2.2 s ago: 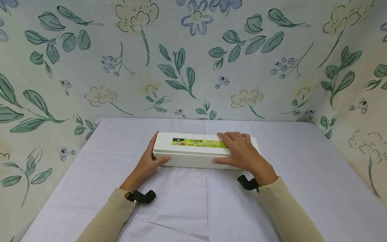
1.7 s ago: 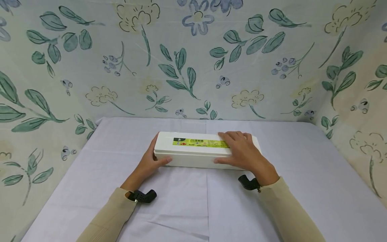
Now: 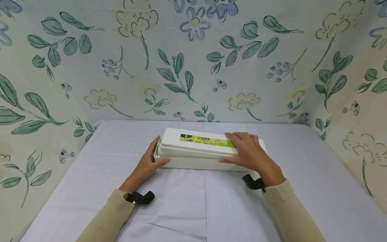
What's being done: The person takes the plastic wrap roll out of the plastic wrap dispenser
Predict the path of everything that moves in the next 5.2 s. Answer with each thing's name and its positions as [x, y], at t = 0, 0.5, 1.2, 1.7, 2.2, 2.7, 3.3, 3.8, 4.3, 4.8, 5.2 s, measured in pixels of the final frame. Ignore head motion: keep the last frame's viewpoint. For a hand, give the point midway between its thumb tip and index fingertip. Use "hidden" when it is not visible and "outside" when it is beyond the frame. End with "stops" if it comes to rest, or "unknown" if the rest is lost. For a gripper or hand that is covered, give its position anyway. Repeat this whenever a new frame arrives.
white dispenser lid with green label: [213, 141] [218, 139] [223, 136] [234, 132] [249, 127] [257, 125] [264, 124] [269, 125] [271, 126] [275, 128] [275, 128]
right hand: [225, 147] [229, 144] [236, 143] [246, 139] [260, 134] [268, 133] [274, 131] [278, 132] [281, 133] stops

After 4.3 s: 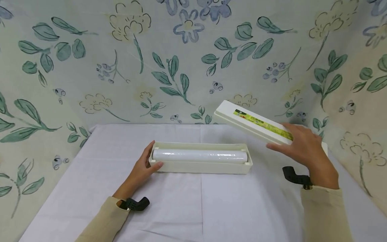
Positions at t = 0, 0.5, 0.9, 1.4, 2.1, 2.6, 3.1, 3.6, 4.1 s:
white dispenser lid with green label: [268, 127] [272, 129] [272, 130] [275, 130] [280, 132] [283, 133] [285, 136] [285, 139] [288, 141]
right hand: [278, 134] [280, 135] [279, 135] [283, 137] [290, 140] [291, 141] [293, 140] [293, 143] [297, 147]

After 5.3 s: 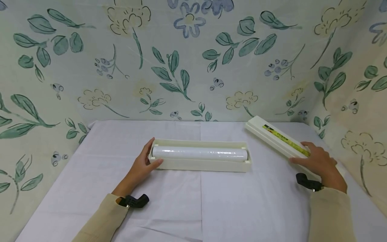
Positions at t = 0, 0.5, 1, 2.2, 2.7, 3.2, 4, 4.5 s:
right hand: [301, 151] [299, 152] [300, 153] [300, 155] [299, 150] [300, 144] [294, 139] [290, 139]

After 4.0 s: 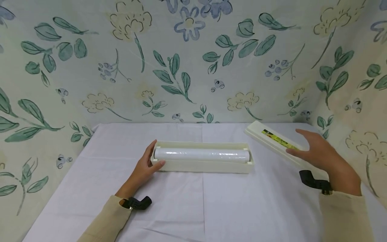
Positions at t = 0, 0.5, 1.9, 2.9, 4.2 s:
right hand: [296, 139] [292, 139] [289, 140] stops

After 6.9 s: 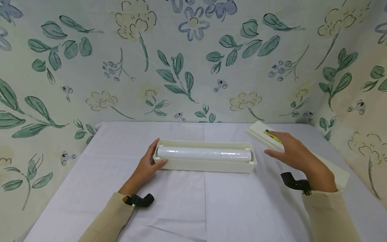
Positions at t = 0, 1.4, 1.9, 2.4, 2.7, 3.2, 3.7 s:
right hand: [271, 143] [258, 145] [256, 145] [250, 148] [247, 150] [242, 152] [236, 152]

